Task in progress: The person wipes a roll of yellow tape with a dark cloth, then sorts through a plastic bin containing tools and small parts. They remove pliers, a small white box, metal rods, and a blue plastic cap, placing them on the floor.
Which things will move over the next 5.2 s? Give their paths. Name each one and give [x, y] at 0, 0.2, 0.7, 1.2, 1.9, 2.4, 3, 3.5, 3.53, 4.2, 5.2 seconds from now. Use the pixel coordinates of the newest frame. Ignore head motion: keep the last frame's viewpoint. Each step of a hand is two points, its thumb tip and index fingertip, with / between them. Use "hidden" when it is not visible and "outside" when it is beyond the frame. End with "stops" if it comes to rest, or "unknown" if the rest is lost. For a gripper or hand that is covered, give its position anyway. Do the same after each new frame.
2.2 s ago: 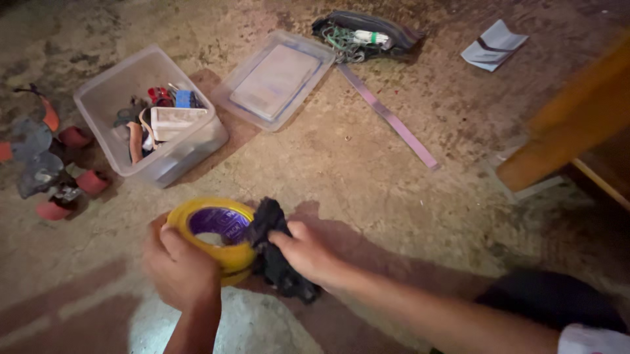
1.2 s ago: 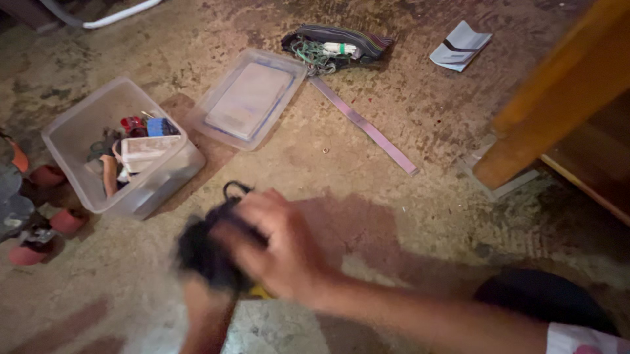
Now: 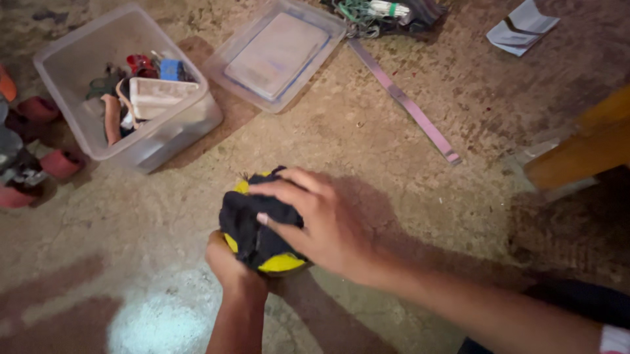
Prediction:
yellow tape roll: [268, 228] [279, 208] [284, 259] [275, 238] [299, 263] [287, 209] [285, 192] [298, 197] [299, 197] [311, 192] [319, 198]
dark cloth: [258, 222] [240, 246] [241, 222] [253, 202] [314, 205] [305, 193] [307, 227] [328, 183] [330, 185] [310, 250] [383, 135]
left hand: [222, 227]/[244, 211] [216, 227]/[239, 212] [224, 216]/[241, 202] [209, 212]/[233, 193] [285, 190]/[272, 163] [251, 166]/[249, 160] [267, 143]/[264, 141] [296, 155]/[286, 145] [294, 157]/[286, 146] [302, 167]/[295, 157] [327, 217]/[315, 167]
right hand: [261, 226]/[249, 198] [238, 287]/[222, 254] [244, 248]/[222, 219] [271, 202]/[250, 178] [332, 211]/[328, 174] [317, 194]/[316, 182] [289, 194]/[280, 181] [303, 224]/[294, 215] [302, 223]/[293, 214] [303, 203]/[287, 206] [391, 89]/[378, 114]

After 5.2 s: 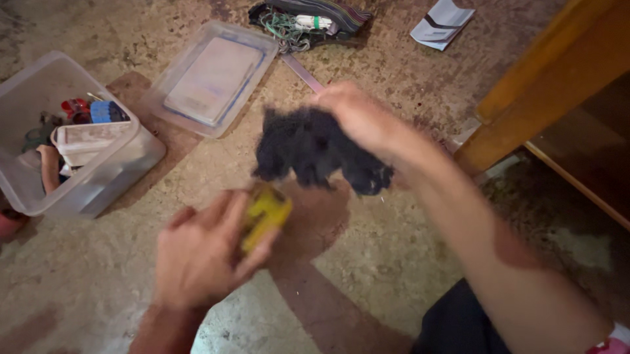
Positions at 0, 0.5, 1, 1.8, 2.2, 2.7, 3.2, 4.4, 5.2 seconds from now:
yellow tape roll: [262, 218] [235, 236] [231, 232] [242, 243] [229, 260] [182, 293] [178, 284] [164, 315] [152, 308]
dark cloth: [315, 149] [263, 170] [229, 239] [240, 232] [228, 248] [171, 295] [166, 311] [166, 299] outside
left hand: [272, 235]/[253, 190] [279, 276]/[229, 220] [280, 268]/[164, 215] [238, 318]/[208, 220] outside/[141, 328] [220, 327]/[143, 235] [191, 324]/[123, 259] outside/[130, 270] outside/[114, 283]
right hand: [312, 108]/[306, 131] [242, 157]/[248, 138] [263, 263]/[245, 262] [246, 234]/[230, 215] [233, 266]/[221, 226] [196, 303]/[162, 273] [147, 292]/[164, 280] [200, 319]/[199, 301] outside

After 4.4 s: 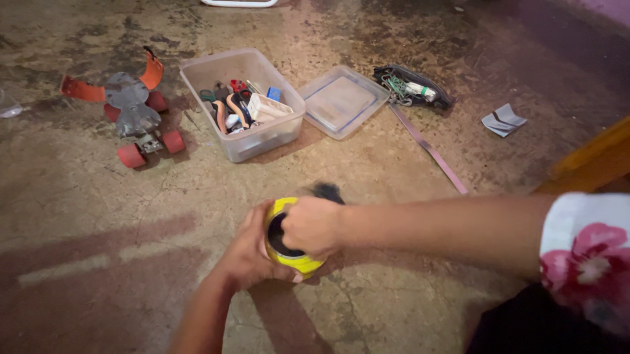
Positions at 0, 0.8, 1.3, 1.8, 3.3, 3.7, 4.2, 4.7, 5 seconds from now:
yellow tape roll: [293, 237] [288, 229] [285, 236] [287, 226] [290, 234] [308, 235] [317, 250] [300, 216] [287, 243]
dark cloth: [285, 231] [267, 251] [302, 217] [268, 245] [323, 265] [359, 241] [338, 229] [262, 211] [277, 187]
left hand: [298, 281]/[272, 200] [300, 269]/[259, 205] [302, 274]/[258, 210] [291, 273]/[263, 216] [296, 270]/[258, 215] [303, 240]/[290, 239] [295, 226]/[299, 246] [253, 225]/[257, 227] [246, 215]/[256, 230]
right hand: [308, 253]/[308, 241] [281, 263]/[266, 251] [310, 209]/[310, 197] [279, 252]/[265, 230] [321, 267]/[316, 244] [363, 218]/[351, 213] [331, 203]/[335, 200] [264, 247]/[249, 231] [286, 182]/[284, 171]

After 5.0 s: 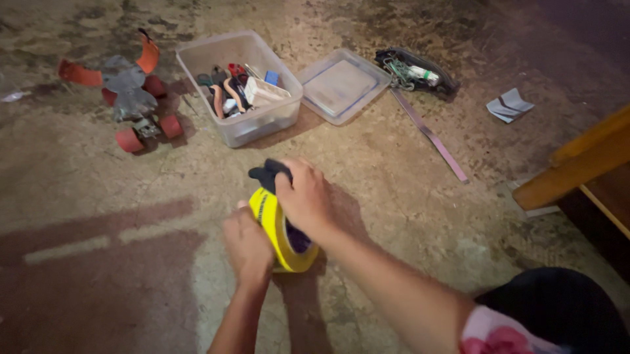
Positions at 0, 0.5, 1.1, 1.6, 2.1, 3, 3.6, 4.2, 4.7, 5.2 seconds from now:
yellow tape roll: [283, 232] [258, 242] [260, 229] [257, 233] [252, 246] [250, 237] [273, 249] [232, 231] [195, 157] [157, 167]
dark cloth: [272, 175] [300, 268] [240, 268] [239, 274] [222, 256] [291, 286] [263, 210] [341, 233] [341, 212] [341, 212]
left hand: [242, 203]/[253, 219] [209, 244]/[230, 236] [210, 234]/[231, 235] [204, 234]/[224, 235] [198, 242]/[224, 227] [204, 238]/[229, 224] [234, 212]/[265, 234] [259, 232]/[238, 217] [178, 200]/[210, 166] [171, 195]/[174, 177]
right hand: [280, 170]/[279, 159] [302, 248]/[321, 258] [264, 289]/[242, 270] [270, 282]/[241, 271] [237, 266]/[210, 255] [299, 270]/[296, 245] [265, 190]/[279, 191] [349, 212]/[348, 198] [311, 205]/[302, 189] [209, 154]/[189, 147]

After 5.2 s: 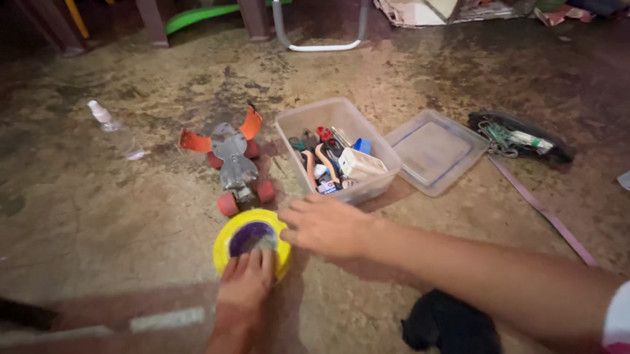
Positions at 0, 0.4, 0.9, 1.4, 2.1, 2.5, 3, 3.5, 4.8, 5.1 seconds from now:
yellow tape roll: [252, 246] [244, 237] stops
dark cloth: [449, 325] [449, 325] [449, 325] [449, 325] [449, 325] [449, 325] [449, 325] [449, 325] [436, 325] [474, 305]
clear plastic bin: [338, 155] [338, 156] [332, 184] [335, 191] [334, 188] stops
orange and black pliers: [317, 162] [317, 162] [317, 162] [340, 200] [329, 195] [343, 185] [373, 234] [351, 267] [398, 307] [388, 304]
left hand: [261, 275]/[266, 257] [266, 279]/[264, 240] [325, 247]/[321, 200] [363, 233]/[348, 210] [365, 239]/[344, 188] [379, 235]/[331, 178] [336, 169]/[327, 171] [307, 214]/[312, 214] [387, 212]/[395, 207] [375, 223]/[364, 196]
right hand: [309, 245]/[290, 236] [329, 216]/[333, 195] [374, 250]/[375, 238] [365, 216]/[365, 214] [350, 205]/[352, 193] [363, 197]/[359, 187] [420, 278]/[422, 258] [407, 329]/[407, 301] outside/[426, 302] [456, 274]/[451, 258]

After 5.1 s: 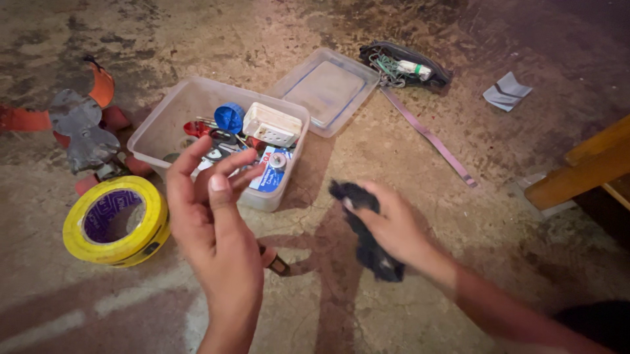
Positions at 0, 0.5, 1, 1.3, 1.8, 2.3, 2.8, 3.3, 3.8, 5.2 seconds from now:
dark cloth: [368, 231] [243, 255] [277, 290] [330, 307] [375, 271] [312, 241] [347, 252] [354, 257] stops
orange and black pliers: [268, 256] [217, 245] [257, 266] [307, 253] [291, 240] [284, 257] [263, 269] [180, 246] [160, 244] [126, 227]
left hand: [219, 175]/[207, 145] [176, 191]/[176, 154] [197, 175]/[243, 180] [274, 221]/[294, 231] [300, 249]/[262, 247] [296, 274]/[274, 267] [268, 265]/[246, 279] [200, 255]/[174, 238] [210, 275]/[193, 203] [251, 186]/[241, 159]
right hand: [348, 207]/[344, 192] [249, 249]/[245, 231] [259, 280]/[267, 233] [305, 295]/[297, 257] [347, 230]/[348, 228] [314, 235]/[312, 222] [362, 241]/[354, 208] [255, 216]/[244, 177] [258, 207]/[261, 194] [255, 214]/[251, 199]

